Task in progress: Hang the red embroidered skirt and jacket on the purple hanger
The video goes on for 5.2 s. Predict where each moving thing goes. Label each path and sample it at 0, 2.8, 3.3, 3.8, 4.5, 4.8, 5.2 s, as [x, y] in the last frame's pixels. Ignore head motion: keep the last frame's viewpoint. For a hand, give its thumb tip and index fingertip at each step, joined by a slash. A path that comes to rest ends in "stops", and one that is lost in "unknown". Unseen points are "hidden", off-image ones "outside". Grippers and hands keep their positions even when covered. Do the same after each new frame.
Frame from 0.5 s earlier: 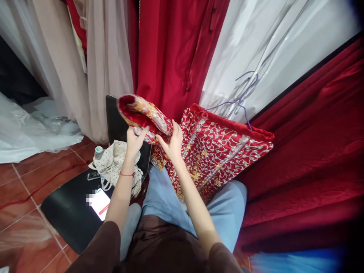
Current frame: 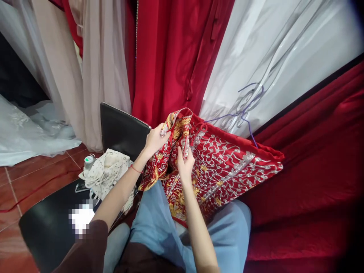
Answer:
red and gold embroidered jacket: [168, 146] [175, 142] [172, 137] [177, 134] [175, 135] stops
left hand: [171, 133]/[169, 130] [220, 128]/[214, 133] [197, 124]/[196, 120] [200, 117]/[201, 121] [199, 117]/[198, 115] [193, 114]/[191, 113] [195, 108]/[195, 107]
right hand: [179, 149]/[178, 146] [221, 131]/[223, 138] unknown

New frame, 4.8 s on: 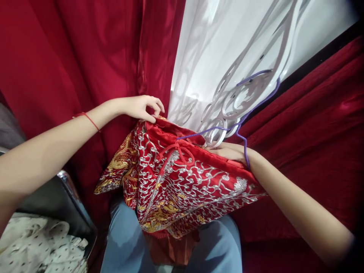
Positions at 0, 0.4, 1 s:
red and gold embroidered jacket: [128, 161] [128, 157] [123, 147]
left hand: [156, 120]/[153, 119] [158, 109]/[158, 107] [152, 112]/[146, 118]

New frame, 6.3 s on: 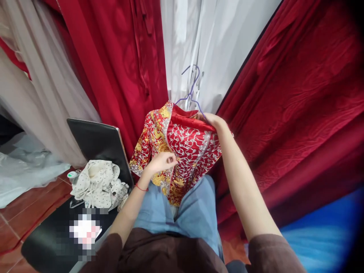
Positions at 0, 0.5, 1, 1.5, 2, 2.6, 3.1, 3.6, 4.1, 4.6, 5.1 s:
red and gold embroidered jacket: [156, 140] [157, 144] [161, 132] [172, 137] [165, 137] [162, 134] [168, 130] [170, 130] [169, 131] [170, 131] [171, 136]
left hand: [178, 163]/[174, 165] [174, 108]/[169, 112] [217, 99]/[218, 96] [200, 111]/[202, 109] [205, 109]/[200, 109] [206, 107]/[201, 108] [211, 102]/[202, 106] [209, 102]/[201, 105] [210, 102]/[204, 106] [215, 131]/[214, 123] [209, 120]/[213, 118]
right hand: [196, 120]/[198, 122] [197, 118]/[197, 122] [199, 110]/[200, 111] [208, 109]/[210, 112] [205, 112]/[206, 114] [205, 121]/[207, 120] [240, 109]/[236, 109] [219, 128]/[217, 132] [223, 130]/[223, 130] [230, 131]/[229, 131] [224, 125]/[221, 125]

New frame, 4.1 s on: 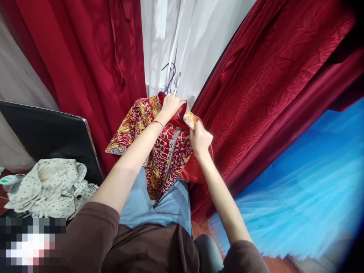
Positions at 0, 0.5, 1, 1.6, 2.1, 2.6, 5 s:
red and gold embroidered jacket: [147, 125] [148, 125] [149, 130] [161, 136] [165, 147] [162, 141] [157, 137]
left hand: [186, 100]/[180, 103] [189, 126]/[188, 120] [184, 117]/[188, 116] [166, 99]/[159, 97] [150, 95]/[152, 97] [133, 108]/[129, 104] [151, 178]/[149, 178]
right hand: [195, 126]/[195, 126] [201, 127]/[200, 128] [196, 121]/[194, 121] [177, 131]/[176, 130] [156, 128]/[159, 128] [168, 138]/[170, 141] [156, 178]/[157, 180]

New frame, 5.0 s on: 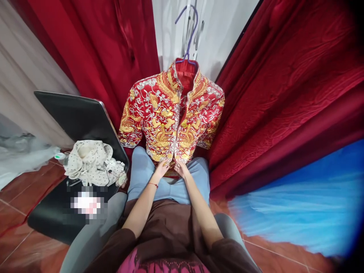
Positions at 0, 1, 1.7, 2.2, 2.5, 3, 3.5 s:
left hand: [169, 159]/[168, 159] [170, 162]/[170, 160] [171, 162]/[170, 162] [170, 160]/[167, 161] [176, 160]/[171, 166] stops

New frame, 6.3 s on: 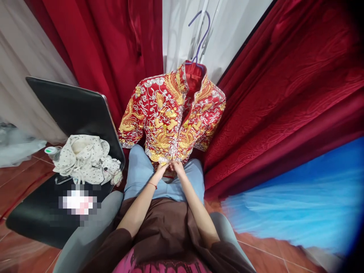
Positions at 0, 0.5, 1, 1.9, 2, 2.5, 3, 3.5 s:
right hand: [170, 158]/[169, 158] [175, 136]/[174, 141] [179, 116]/[178, 122] [180, 94]/[176, 106] [192, 99]/[189, 110] [218, 103]/[221, 98] [230, 86]/[222, 98] [209, 125]/[213, 123]

